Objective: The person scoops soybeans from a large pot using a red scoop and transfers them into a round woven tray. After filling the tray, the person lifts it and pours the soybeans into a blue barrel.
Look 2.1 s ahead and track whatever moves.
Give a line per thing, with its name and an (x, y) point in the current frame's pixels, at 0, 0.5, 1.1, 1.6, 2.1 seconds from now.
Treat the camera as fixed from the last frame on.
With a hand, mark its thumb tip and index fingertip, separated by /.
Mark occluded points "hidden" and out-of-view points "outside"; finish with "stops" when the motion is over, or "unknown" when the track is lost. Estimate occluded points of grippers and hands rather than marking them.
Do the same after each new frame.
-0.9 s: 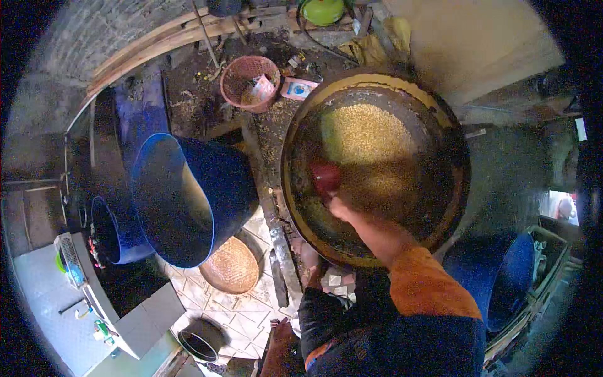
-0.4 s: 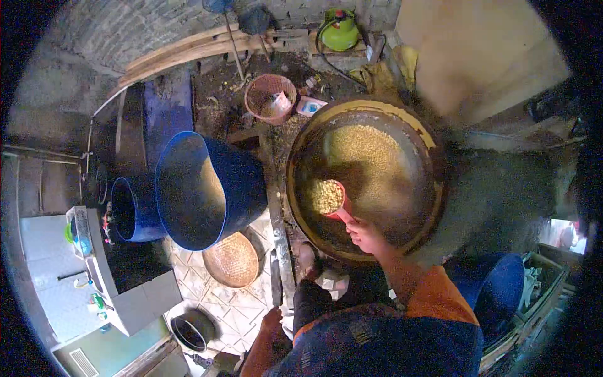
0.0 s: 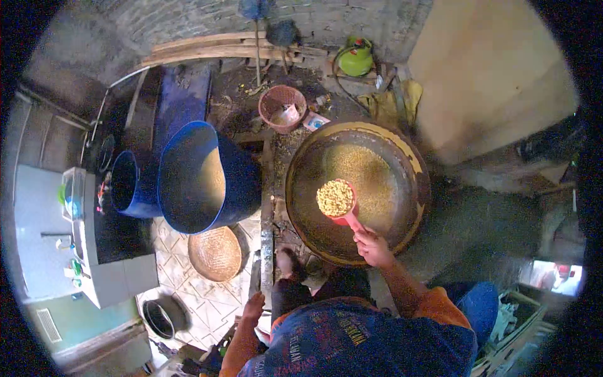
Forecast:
red plastic scoop: (338, 203) (268, 220) (170, 258) (173, 241) (157, 239)
left hand: (263, 295)/(262, 292) (261, 305)/(262, 301) (242, 325)/(247, 324) (253, 329)/(258, 327) (239, 325)/(244, 323)
right hand: (359, 231)/(356, 227) (303, 250)/(300, 242) (185, 260)/(185, 258) (179, 251)/(183, 249) (167, 247)/(170, 244)

